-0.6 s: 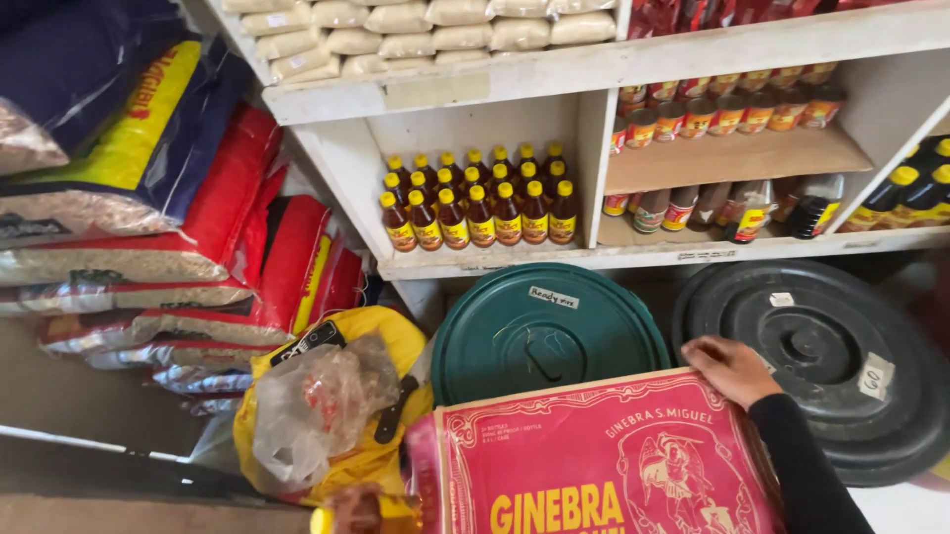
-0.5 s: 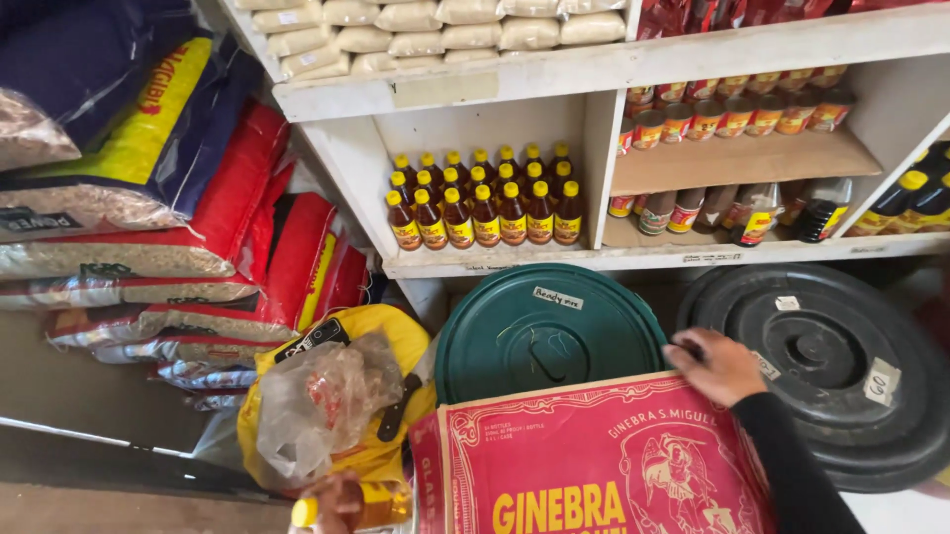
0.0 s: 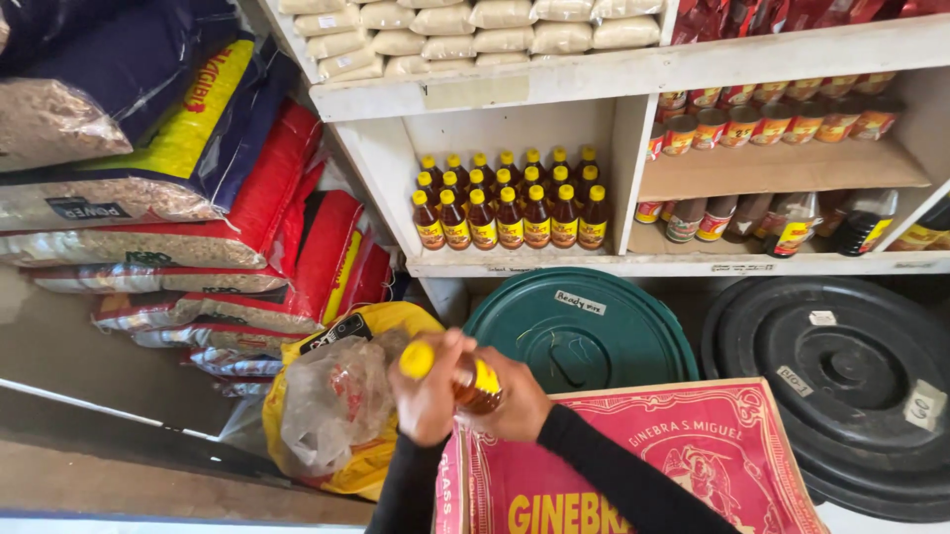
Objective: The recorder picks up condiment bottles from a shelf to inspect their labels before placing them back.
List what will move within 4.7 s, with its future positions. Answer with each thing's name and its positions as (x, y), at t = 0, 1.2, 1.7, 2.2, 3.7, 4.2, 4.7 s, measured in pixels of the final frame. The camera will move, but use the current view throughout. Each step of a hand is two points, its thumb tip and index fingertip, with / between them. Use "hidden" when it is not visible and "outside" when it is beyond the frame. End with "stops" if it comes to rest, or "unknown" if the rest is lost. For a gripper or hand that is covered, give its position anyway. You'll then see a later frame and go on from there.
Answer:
brown condiment bottle with yellow cap and label: (460, 377) (511, 327) (523, 330) (524, 326) (419, 255) (423, 239) (425, 241)
left hand: (444, 339)/(451, 341) (482, 342)/(494, 327) (496, 351)/(499, 341) (523, 372)/(497, 342) (440, 252)/(409, 248) (443, 246)/(406, 241) (445, 254)/(411, 243)
right hand: (463, 423)/(462, 358) (520, 331)/(499, 322) (557, 322)/(510, 329) (536, 327)/(527, 317) (506, 335)/(499, 335) (502, 335)/(495, 335) (500, 343)/(496, 338)

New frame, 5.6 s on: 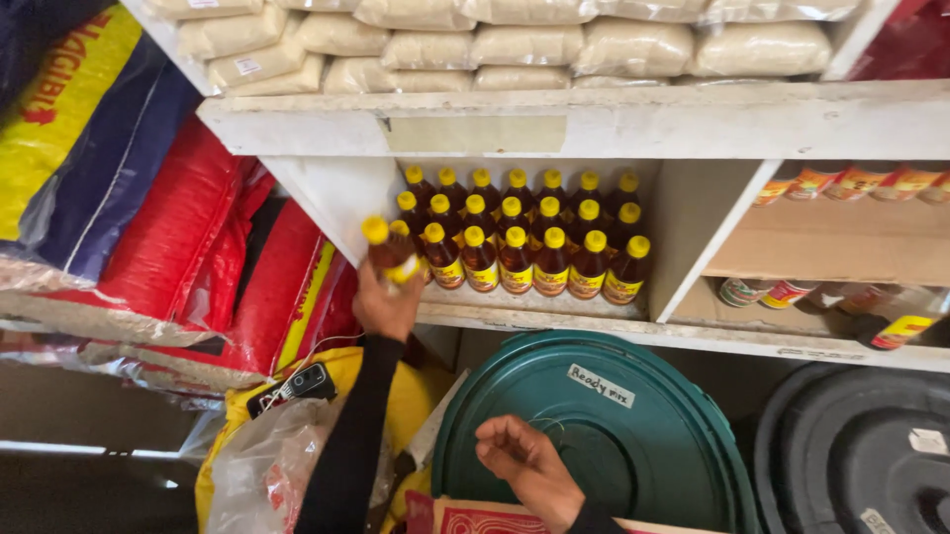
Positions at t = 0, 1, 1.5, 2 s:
left hand: (420, 270)/(378, 248) (420, 161)/(396, 154) (412, 160)/(394, 151) (408, 156)/(389, 143)
right hand: (483, 452)/(481, 442) (488, 427)/(488, 420) stops

